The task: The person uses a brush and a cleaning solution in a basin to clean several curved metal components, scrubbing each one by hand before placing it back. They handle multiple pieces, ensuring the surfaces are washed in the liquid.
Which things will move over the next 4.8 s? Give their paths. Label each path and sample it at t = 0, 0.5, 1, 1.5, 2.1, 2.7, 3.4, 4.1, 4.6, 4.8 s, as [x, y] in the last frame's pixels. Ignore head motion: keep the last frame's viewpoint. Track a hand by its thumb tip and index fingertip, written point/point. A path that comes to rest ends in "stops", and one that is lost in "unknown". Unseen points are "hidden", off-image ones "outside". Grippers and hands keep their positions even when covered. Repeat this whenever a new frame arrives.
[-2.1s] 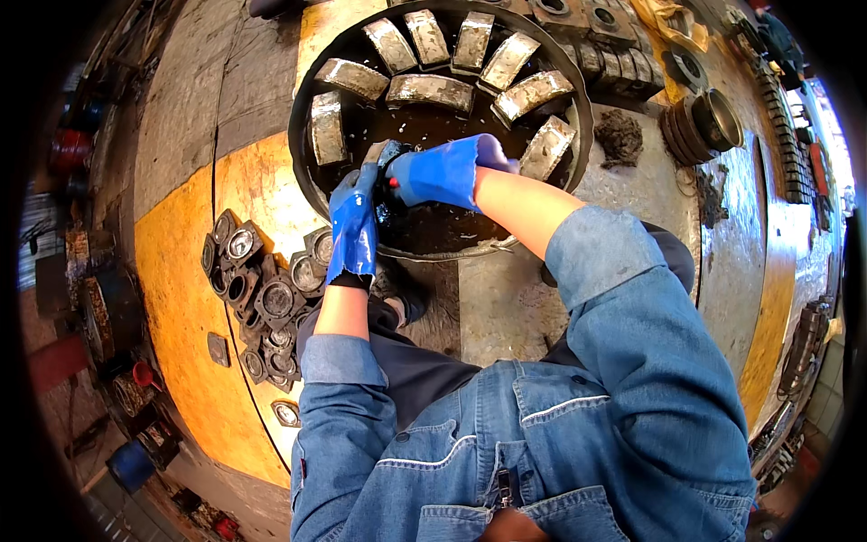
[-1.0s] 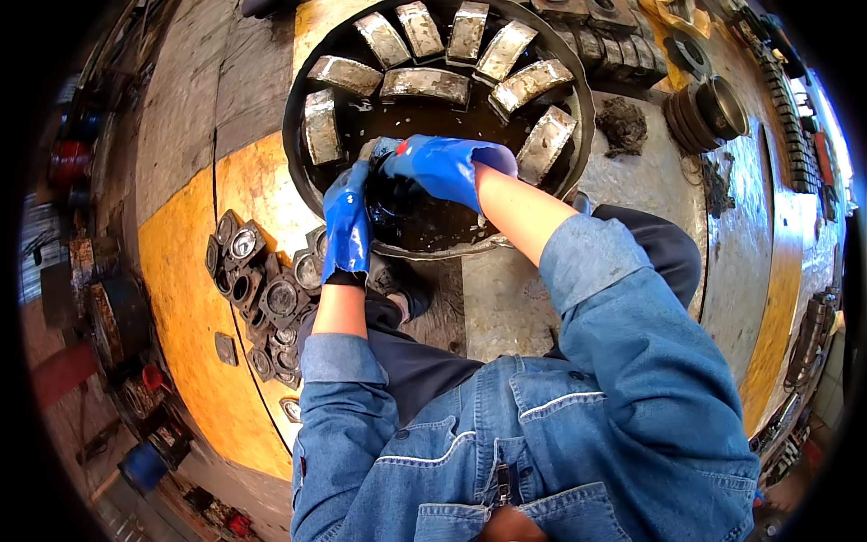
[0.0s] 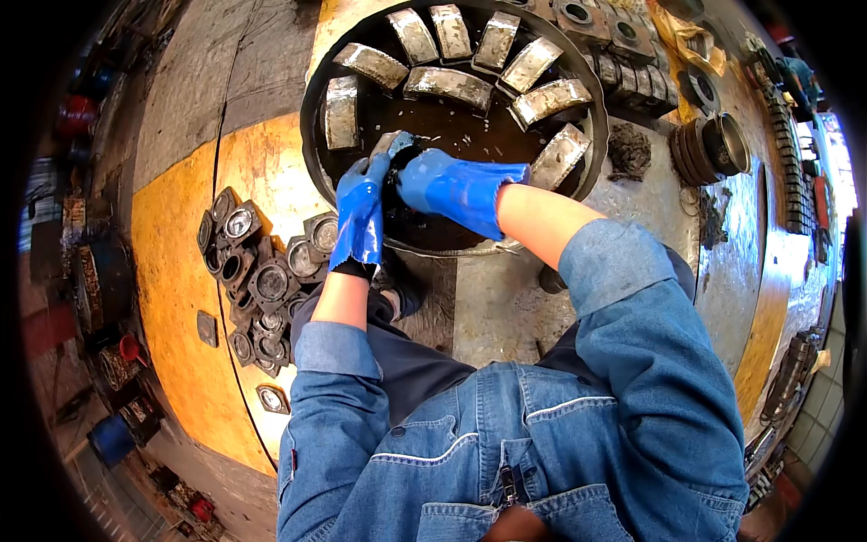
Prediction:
brush with red-tipped handle: [426, 164] [442, 161] [405, 160] [431, 200] [426, 159] [419, 196] [439, 161] [457, 159] [489, 139] [484, 163]
curved metal component: [390, 160] [399, 156] [386, 164] [385, 164] [372, 170] [387, 166] [387, 169] [396, 160] [388, 166] [397, 161]
left hand: [385, 155]/[391, 159] [393, 152]/[395, 157] [383, 154]/[391, 160] [385, 154]/[394, 155] [382, 160]/[388, 169] [402, 150]/[401, 161] [420, 161]/[398, 160] [430, 157]/[408, 155] [425, 165]/[409, 159] [429, 169]/[405, 160]
right hand: [409, 191]/[415, 186] [437, 147]/[427, 152] [400, 175]/[401, 172] [419, 197]/[418, 189] [411, 175]/[413, 175] [417, 180]/[424, 174] [431, 190]/[447, 180] [456, 177]/[457, 166] [475, 138]/[476, 151] [470, 166]/[472, 179]

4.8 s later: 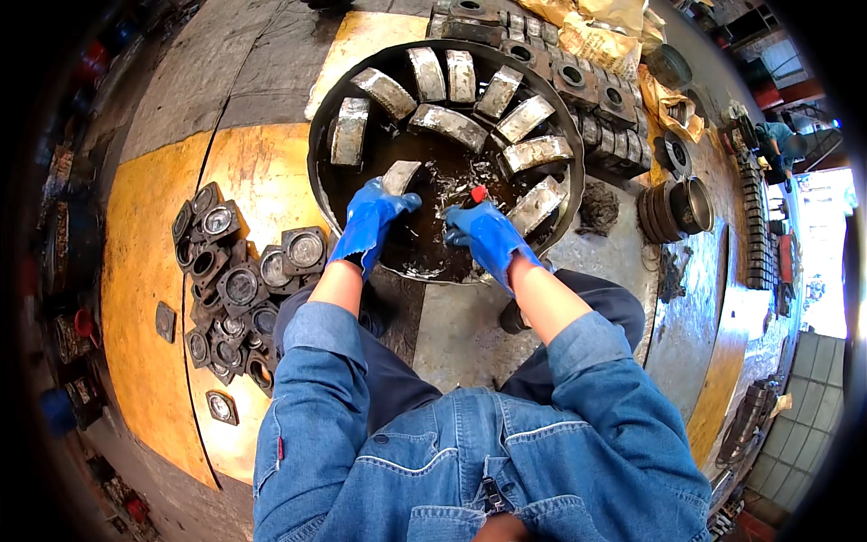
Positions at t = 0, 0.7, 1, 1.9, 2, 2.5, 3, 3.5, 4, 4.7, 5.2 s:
brush with red-tipped handle: [465, 202] [491, 178] [488, 182] [482, 185] [488, 178] [472, 151] [475, 154] [420, 161] [479, 200] [478, 169] [468, 177]
curved metal component: [400, 183] [435, 188] [429, 181] [404, 191] [404, 191] [404, 191] [404, 191] [392, 201] [396, 208] [424, 199] [421, 198]
left hand: [414, 199]/[392, 188] [416, 218]/[410, 178] [412, 189]/[392, 165] [354, 154]/[380, 155] [368, 145]/[390, 147] [376, 140]/[415, 147] [424, 161]/[452, 179] [420, 202]/[433, 208] [412, 196]/[424, 186] [445, 217]/[425, 221] [448, 232]/[422, 217]
right hand: [452, 203]/[451, 215] [479, 170]/[474, 186] [466, 182]/[472, 193] [464, 187]/[473, 198] [474, 182]/[480, 195] [460, 145]/[456, 152] [463, 145]/[460, 145] [414, 160]/[414, 163] [460, 197]/[462, 206] [466, 170]/[460, 180] [463, 186]/[460, 188]

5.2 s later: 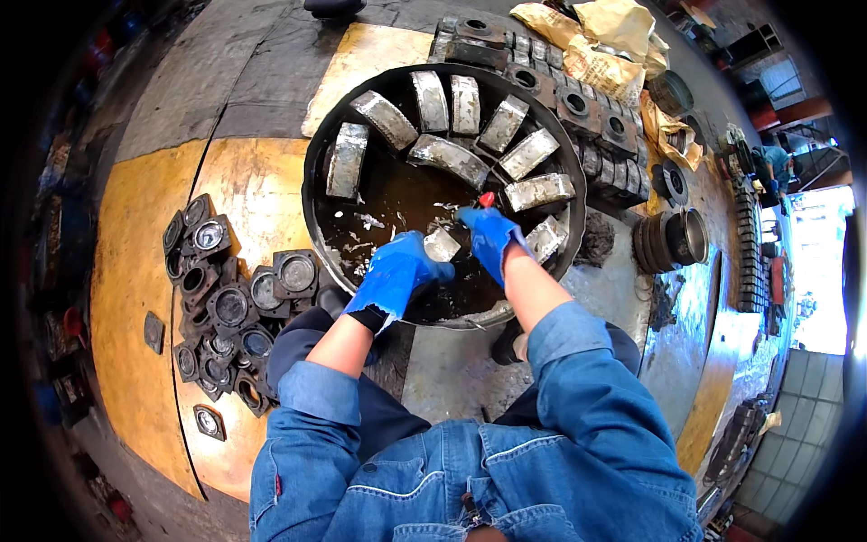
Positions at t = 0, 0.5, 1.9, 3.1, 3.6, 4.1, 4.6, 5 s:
brush with red-tipped handle: [474, 210] [488, 199] [447, 203] [411, 250] [447, 244] [461, 229] [440, 254] [487, 194]
curved metal component: [433, 252] [451, 251] [408, 236] [373, 252] [399, 249] [398, 247] [406, 245] [433, 230]
left hand: [453, 270]/[426, 250] [465, 263]/[440, 244] [378, 215]/[387, 213] [374, 218]/[383, 210] [380, 213]/[391, 204] [381, 207]/[385, 207] stops
right hand: [469, 219]/[465, 220] [477, 216]/[472, 212] [438, 201]/[438, 207] [402, 247]/[400, 239] [443, 244]/[439, 246] [455, 222]/[453, 235] [433, 247]/[434, 264] [457, 193]/[451, 194]

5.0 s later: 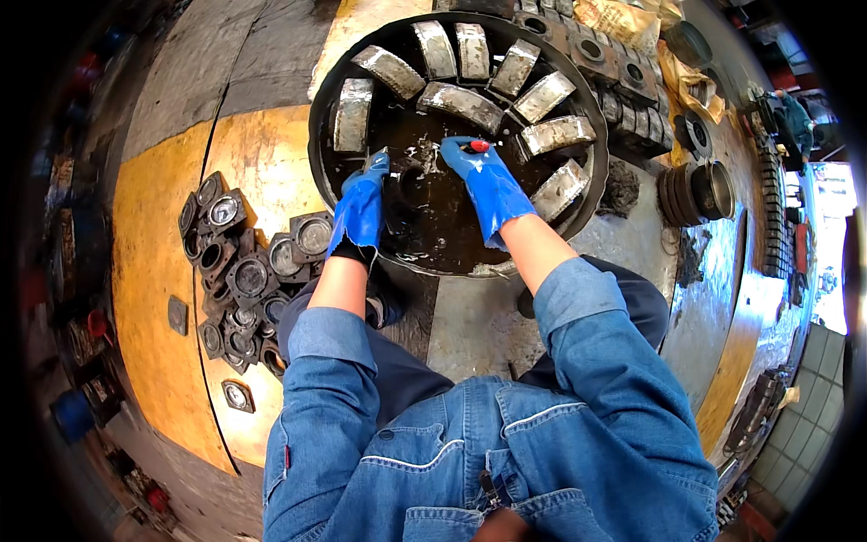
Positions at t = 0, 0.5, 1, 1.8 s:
brush with red-tipped handle: [458, 150] [424, 207] [406, 195] [415, 187]
curved metal component: [397, 192] [372, 208] stops
right hand: [426, 155]/[421, 156] [422, 213]/[420, 208] [406, 196]/[397, 190] [406, 190]/[408, 200]

